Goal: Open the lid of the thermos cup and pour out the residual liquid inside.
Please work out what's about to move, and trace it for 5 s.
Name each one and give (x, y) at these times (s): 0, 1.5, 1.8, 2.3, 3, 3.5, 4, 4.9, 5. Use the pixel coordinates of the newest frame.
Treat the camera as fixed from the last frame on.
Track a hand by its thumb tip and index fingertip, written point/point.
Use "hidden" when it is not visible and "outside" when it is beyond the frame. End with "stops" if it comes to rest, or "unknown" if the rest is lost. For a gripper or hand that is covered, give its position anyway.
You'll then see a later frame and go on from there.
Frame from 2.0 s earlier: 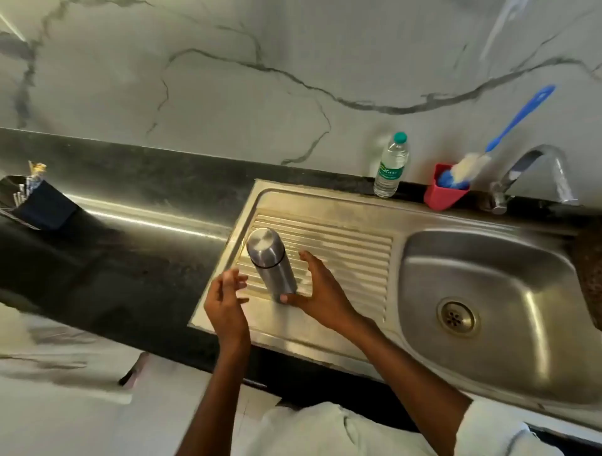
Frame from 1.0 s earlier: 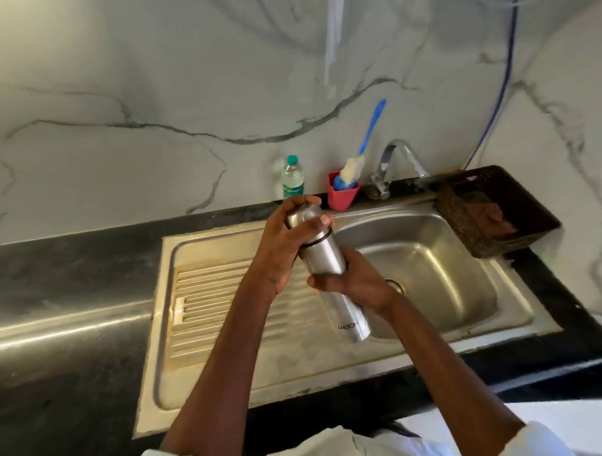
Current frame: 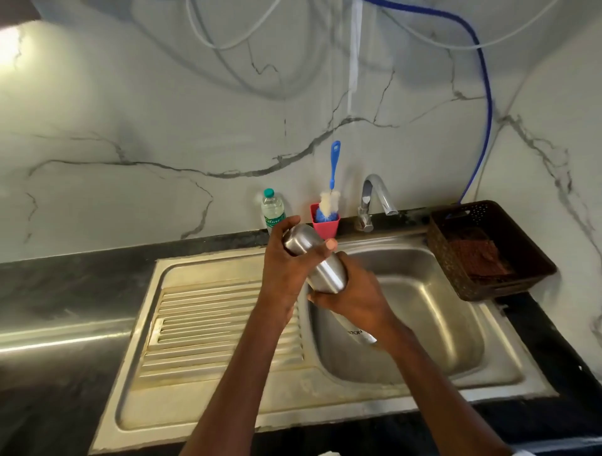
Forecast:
steel thermos body: (340, 295) (253, 337) (262, 329) (319, 321) (341, 291) (329, 293) (298, 300) (316, 304) (331, 301)
steel cup lid with black interior: (303, 242) (194, 354) (202, 355) stops
black thermos stopper: hidden (226, 308) (239, 294) (295, 265) (315, 251) (307, 257) (239, 268) (251, 332) (250, 332)
left hand: (334, 249)/(302, 218) (215, 362)/(184, 343) (223, 363)/(187, 339) (301, 271)/(307, 250) (347, 245)/(319, 236) (323, 267)/(314, 233) (246, 269)/(237, 261) (263, 337)/(240, 312) (270, 327)/(249, 304)
right hand: (309, 295)/(325, 261) (231, 361)/(244, 324) (238, 347)/(252, 310) (296, 320)/(302, 288) (319, 305)/(333, 271) (310, 308)/(322, 274) (281, 325)/(295, 287) (297, 322)/(310, 293) (310, 315)/(326, 290)

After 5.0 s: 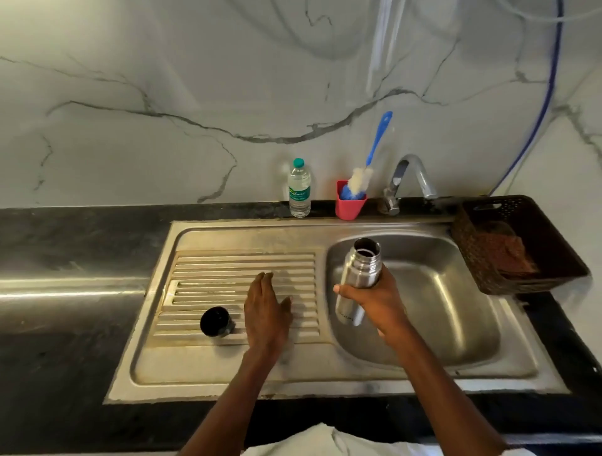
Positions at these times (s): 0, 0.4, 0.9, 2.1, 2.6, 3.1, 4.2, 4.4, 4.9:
steel thermos body: (357, 281) (387, 272) (417, 293) (425, 299) (434, 255) (414, 272) (413, 257) (408, 258) (402, 261)
left hand: (288, 300)/(269, 276) (328, 291)/(315, 265) (348, 293)/(320, 264) (340, 287)/(320, 264) (339, 288)/(319, 264) (339, 288)/(319, 264) (400, 199)/(402, 198) (398, 200)/(399, 202) (372, 246)/(370, 256)
right hand: (336, 292)/(353, 270) (371, 285)/(385, 266) (395, 297)/(406, 270) (391, 291)/(409, 293) (403, 259)/(388, 263) (405, 270)/(388, 274) (399, 259)/(415, 249) (395, 258)/(407, 248) (407, 251)/(406, 254)

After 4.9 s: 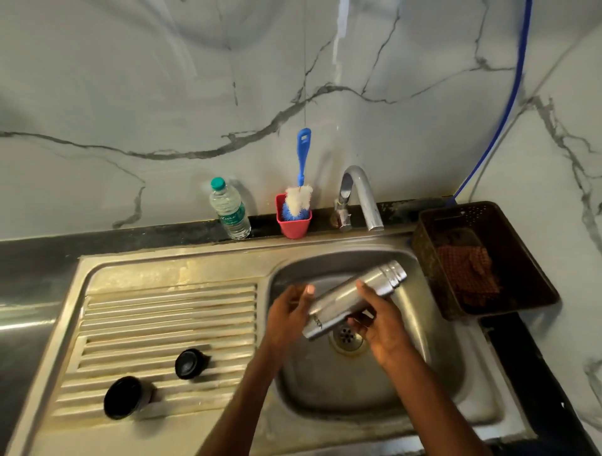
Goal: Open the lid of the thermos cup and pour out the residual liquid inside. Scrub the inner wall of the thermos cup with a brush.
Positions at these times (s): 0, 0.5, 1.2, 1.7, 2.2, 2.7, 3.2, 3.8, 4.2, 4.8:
steel thermos body: (352, 300) (320, 315) (336, 314) (141, 297) (73, 316) (83, 314) (77, 317) stops
blue and white bottle brush: (301, 182) (301, 182) (301, 182) (301, 182) (301, 182) (301, 182) (301, 182) (301, 182) (299, 179) (330, 152)
left hand: (314, 286)/(315, 295) (339, 310)/(318, 270) (248, 336)/(254, 330) (106, 348)/(94, 330) (94, 351)/(81, 328) (97, 353)/(83, 328) (93, 363)/(103, 350) (271, 299)/(251, 268) stops
right hand: (356, 288)/(358, 285) (320, 349)/(328, 297) (312, 323)/(342, 307) (106, 327)/(144, 278) (35, 353)/(77, 293) (63, 364)/(97, 299) (222, 305)/(215, 300) (283, 231)/(269, 221) (296, 191)/(298, 180) (334, 150)/(323, 148)

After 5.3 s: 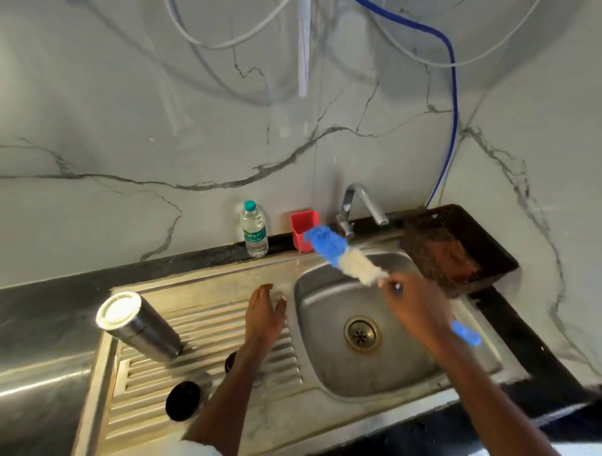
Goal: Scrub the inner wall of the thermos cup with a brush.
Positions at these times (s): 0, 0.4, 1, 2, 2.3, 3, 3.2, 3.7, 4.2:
steel thermos body: (140, 327) (140, 327) (140, 327) (142, 277) (195, 260) (291, 261) (284, 268) (287, 276) (275, 276)
blue and white bottle brush: (388, 283) (391, 319) (378, 340) (328, 321) (348, 313) (349, 292) (348, 288) (349, 300) (343, 294)
left hand: (282, 298)/(269, 287) (287, 322)/(285, 310) (237, 346)/(241, 335) (144, 260)/(139, 272) (195, 241)/(195, 255) (306, 242)/(291, 253) (298, 249)/(285, 261) (303, 257)/(291, 268) (286, 258)/(279, 268)
right hand: (383, 281)/(387, 287) (390, 315)/(392, 322) (378, 341)/(373, 344) (329, 320)/(324, 324) (347, 312)/(344, 307) (365, 301)/(365, 296) (377, 301)/(377, 295) (376, 304)/(378, 310) (371, 304)/(373, 309)

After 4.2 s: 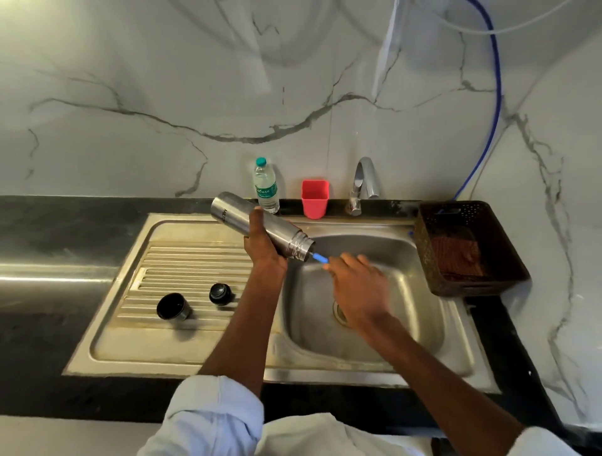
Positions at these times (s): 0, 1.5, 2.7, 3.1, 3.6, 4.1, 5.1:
steel thermos body: (262, 227) (270, 218) (264, 215) (265, 218) (266, 222) (254, 225) (254, 226)
blue and white bottle brush: (315, 256) (305, 257) (306, 250) (308, 249) (319, 261) (324, 267) (337, 268)
left hand: (267, 209)/(267, 221) (279, 201)/(278, 210) (273, 198)/(271, 206) (271, 201)/(274, 210) (273, 209)/(277, 215) (260, 210)/(265, 216) (258, 211)/(260, 220)
right hand: (332, 268)/(336, 274) (320, 260)/(311, 272) (311, 254)/(323, 260) (308, 256)/(325, 272) (325, 260)/(333, 275) (332, 263)/(330, 279) (337, 268)/(338, 283)

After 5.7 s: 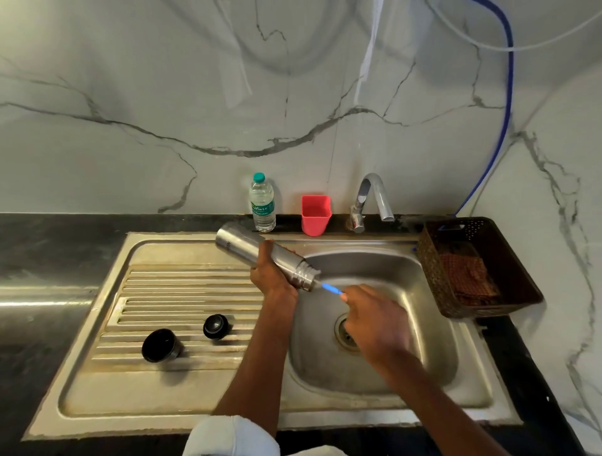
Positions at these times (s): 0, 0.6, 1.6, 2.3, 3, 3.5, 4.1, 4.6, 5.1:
steel thermos body: (267, 257) (275, 249) (272, 249) (258, 248) (280, 252) (272, 248) (266, 247) (271, 247) (245, 255)
blue and white bottle brush: (323, 285) (323, 290) (325, 278) (321, 302) (324, 303) (318, 294) (316, 294) (326, 287) (322, 312)
left hand: (277, 239)/(276, 248) (284, 235)/(286, 241) (283, 235)/(287, 241) (267, 237)/(269, 242) (285, 233)/(288, 240) (274, 229)/(281, 232) (272, 230)/(276, 233) (274, 229)/(279, 232) (249, 240)/(256, 242)
right hand: (353, 305)/(347, 300) (337, 295)/(336, 312) (332, 287)/(339, 288) (334, 300)/(330, 317) (331, 301)/(335, 316) (324, 300)/(323, 311) (326, 297)/(328, 308) (331, 297)/(338, 305) (331, 317)/(334, 327)

